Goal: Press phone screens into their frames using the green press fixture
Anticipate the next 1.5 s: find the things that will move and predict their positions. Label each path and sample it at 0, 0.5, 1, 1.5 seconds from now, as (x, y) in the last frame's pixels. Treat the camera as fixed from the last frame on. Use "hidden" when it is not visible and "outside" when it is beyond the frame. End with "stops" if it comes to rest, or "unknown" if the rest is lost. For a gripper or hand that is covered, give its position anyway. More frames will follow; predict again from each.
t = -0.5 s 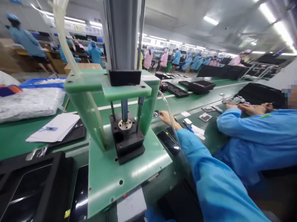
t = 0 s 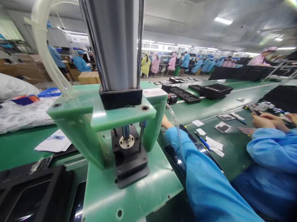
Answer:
phone frame with blue strips: (190, 142) (244, 181) (214, 178) (212, 182)

